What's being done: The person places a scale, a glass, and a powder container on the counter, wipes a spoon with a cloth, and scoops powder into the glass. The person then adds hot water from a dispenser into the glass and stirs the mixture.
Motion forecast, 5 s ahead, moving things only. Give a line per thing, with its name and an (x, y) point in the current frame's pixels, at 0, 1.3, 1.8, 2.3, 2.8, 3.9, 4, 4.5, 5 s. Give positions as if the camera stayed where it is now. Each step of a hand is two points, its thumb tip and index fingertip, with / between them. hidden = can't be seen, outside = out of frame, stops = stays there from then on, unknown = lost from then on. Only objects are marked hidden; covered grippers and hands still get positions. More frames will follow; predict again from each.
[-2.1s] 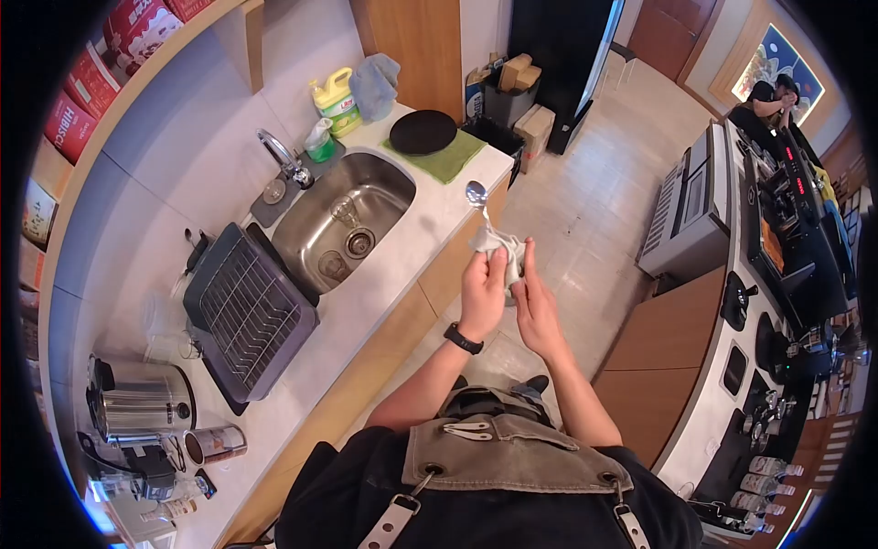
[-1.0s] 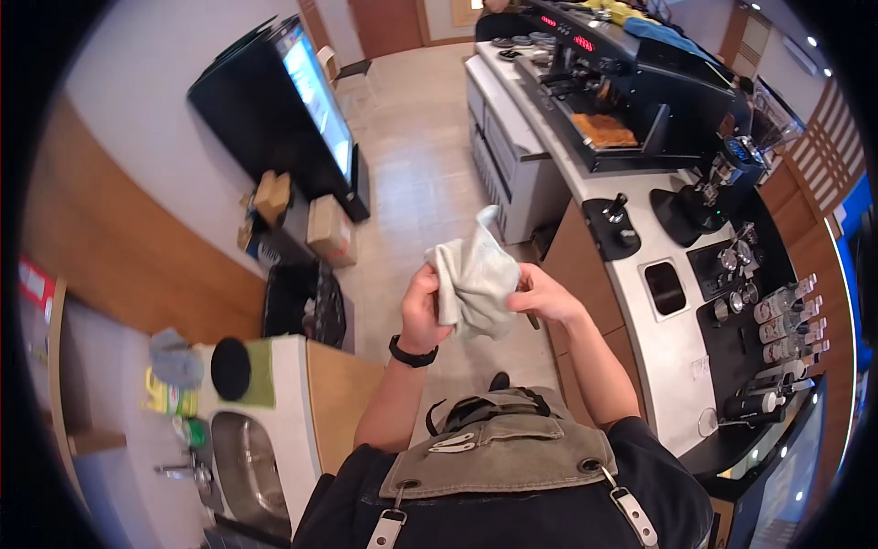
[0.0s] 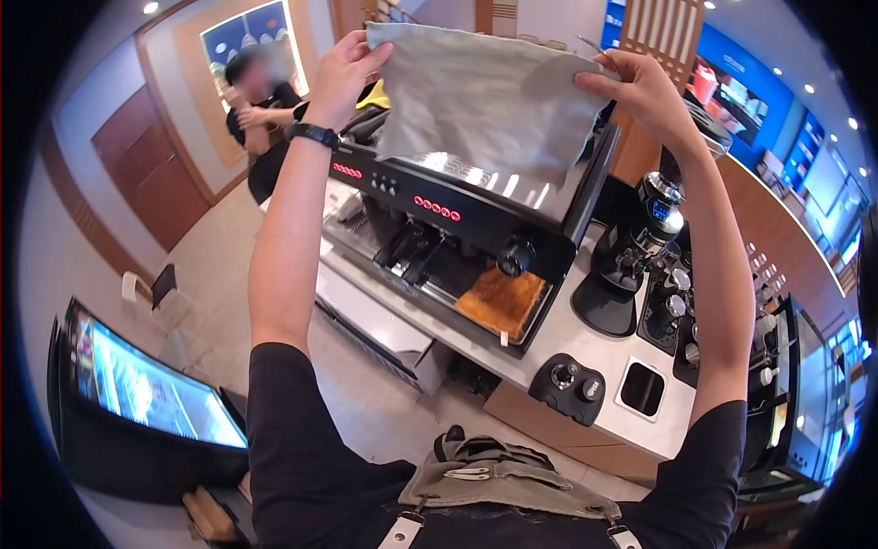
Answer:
long metal spoon: (598, 52) (650, 467) outside hidden hidden hidden hidden hidden hidden
left hand: (388, 50)/(387, 43) (612, 432)/(607, 432) outside unknown
right hand: (584, 87)/(586, 84) (639, 487)/(635, 479) outside unknown

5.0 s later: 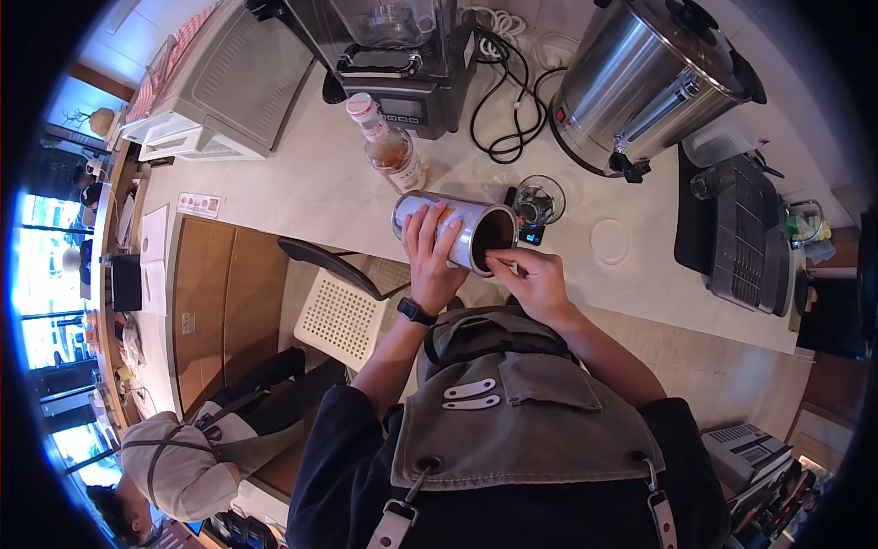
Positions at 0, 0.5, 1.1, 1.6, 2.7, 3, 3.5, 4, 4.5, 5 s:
long metal spoon: hidden (488, 237) (509, 213) (557, 201) hidden hidden (508, 229) (523, 211) (582, 206) (526, 223)
cylindrical powder can: (458, 232) (461, 227) (473, 209) (478, 204) (475, 219) (469, 220) (470, 217) (480, 209) (466, 206) (473, 211)
left hand: (470, 253)/(459, 220) (467, 250)/(440, 206) (476, 243)/(437, 189) (482, 234)/(442, 182) (486, 240)/(464, 200) (481, 243)/(470, 210) (484, 241)/(454, 201) (489, 239)/(449, 191) (474, 236)/(430, 189) (482, 237)/(439, 191)
right hand: (493, 264)/(492, 252) (519, 237)/(515, 232) (555, 218)/(551, 212) (604, 214)/(597, 209) (519, 237)/(513, 228) (505, 253)/(504, 242) (539, 231)/(534, 226) (570, 217)/(566, 212) (614, 220)/(613, 214) (570, 247)/(571, 238)

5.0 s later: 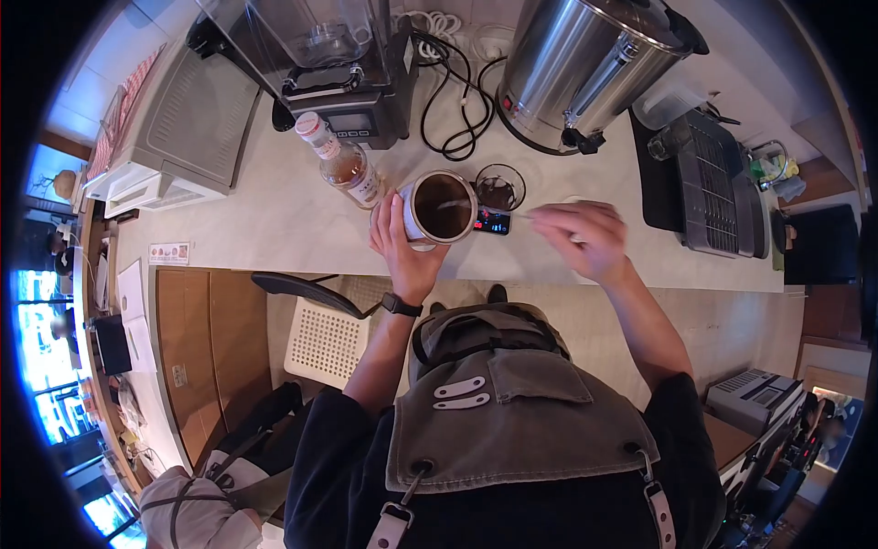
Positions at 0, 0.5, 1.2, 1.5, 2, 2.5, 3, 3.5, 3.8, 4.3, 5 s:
long metal spoon: (487, 210) (478, 214) (467, 219) (463, 220) (480, 204) (541, 186) (453, 215) hidden hidden hidden (461, 239)
cylindrical powder can: (435, 211) (434, 218) (435, 223) (436, 219) (431, 212) (425, 206) (438, 220) (439, 221) (444, 220) (439, 226) (429, 231)
left hand: (449, 234)/(398, 196) (451, 239)/(421, 202) (445, 246)/(435, 210) (451, 244)/(409, 202) unknown
right hand: (535, 226)/(534, 216) (477, 225)/(470, 216) (473, 245)/(469, 233) (496, 218)/(491, 214) (530, 202)/(523, 198) (573, 195)/(571, 191) (495, 231)/(477, 225) (485, 233)/(460, 228) (487, 235)/(465, 226) (471, 254)/(465, 245) (478, 243)/(473, 237)

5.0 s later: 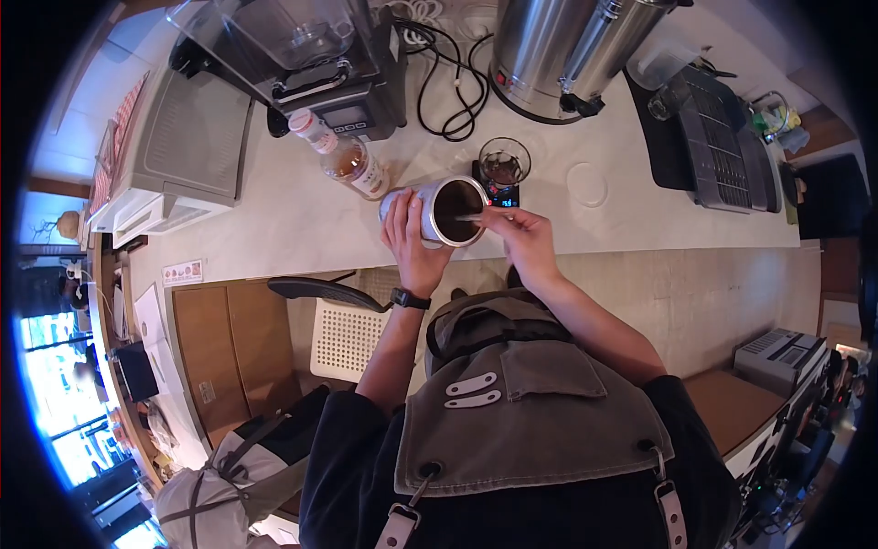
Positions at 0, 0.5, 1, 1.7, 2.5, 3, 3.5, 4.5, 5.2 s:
long metal spoon: (471, 217) (481, 199) (480, 193) (485, 184) (541, 160) (543, 160) (547, 154) (552, 155) (471, 194)
cylindrical powder can: (438, 213) (433, 204) (435, 200) (438, 195) (430, 190) (425, 187) (425, 187) hidden (425, 196)
left hand: (452, 233)/(417, 198) (453, 229)/(394, 191) unknown
right hand: (489, 218)/(483, 214) (519, 196)/(515, 195) (522, 189)/(518, 187) (534, 178)/(528, 175) (583, 160)/(579, 159) (586, 160)/(581, 159) (593, 156)/(587, 154) (601, 162)/(593, 159) (501, 207)/(500, 191)

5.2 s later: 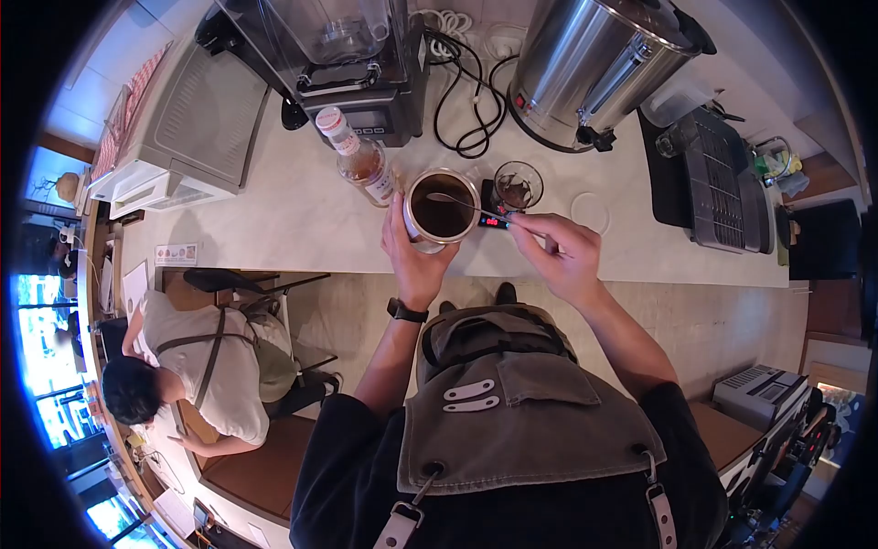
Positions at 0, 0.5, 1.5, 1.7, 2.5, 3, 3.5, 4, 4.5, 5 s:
long metal spoon: (487, 214) (551, 187) (533, 180) stops
cylindrical powder can: (439, 210) (422, 228) (596, 235) (602, 232) (619, 240) (614, 238) (618, 236) (629, 247) (348, 265) (284, 182)
translucent plastic lid: (591, 213) (623, 214) (689, 218) (653, 226) (656, 227) (650, 225) (645, 226) (645, 245) (332, 263) (262, 173)
left hand: (457, 239)/(397, 195) (447, 255)/(382, 211) (619, 264)/(590, 211) (626, 257)/(593, 206) (651, 251)/(670, 220) (643, 252)/(669, 230) (647, 250)/(657, 237) (653, 265)/(671, 242) (379, 275)/(293, 247) (290, 174)/(236, 170)
right hand: (517, 231)/(518, 216) (578, 181)/(577, 179) (673, 242)/(693, 192) (641, 263)/(661, 212) (614, 258)/(618, 200) (608, 261)/(610, 202) (612, 261)/(613, 207) (626, 265)/(621, 216) (472, 304)/(467, 255) (497, 218)/(543, 175)

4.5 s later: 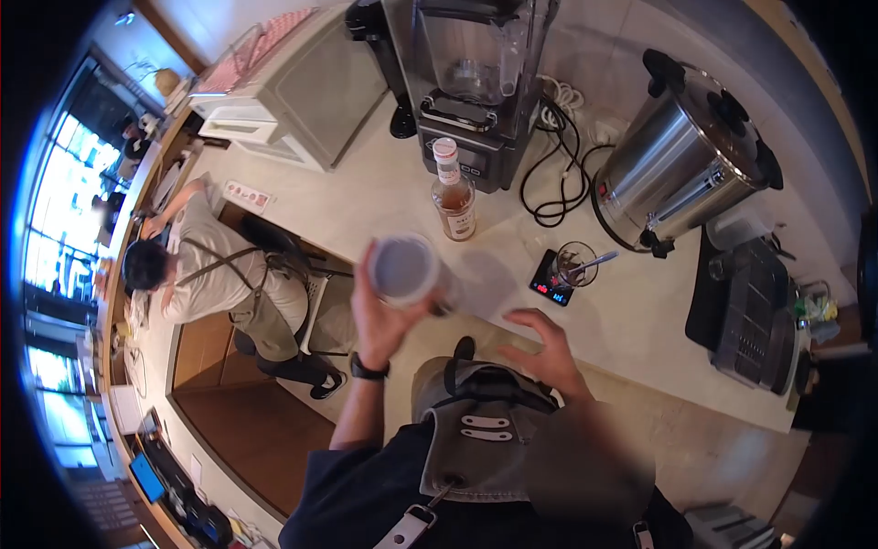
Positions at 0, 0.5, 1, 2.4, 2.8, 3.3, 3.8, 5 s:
long metal spoon: (593, 264) (593, 264) (623, 290) hidden (659, 266) (657, 264) (646, 263) (623, 280)
cylindrical powder can: (413, 276) (379, 181) (387, 184) stops
translucent plastic lid: (403, 268) (364, 165) (372, 164) stops
small clear glass: (575, 265) (575, 265) (605, 292) (638, 260) (638, 260) (638, 260) (626, 258) (607, 286)
left hand: (438, 294)/(374, 240) (389, 177)/(341, 151) (472, 293)/(456, 270) (655, 261)/(666, 250) (663, 247)/(668, 236) (658, 252)/(664, 239) (614, 267)/(622, 233) (603, 309)/(604, 266)
right hand: (502, 351)/(514, 307) (549, 286)/(601, 262) (580, 299)/(622, 282) (662, 252)/(664, 248) (664, 276)/(669, 269) (662, 272)/(668, 265) (653, 270)/(657, 263) (629, 299)/(631, 288)

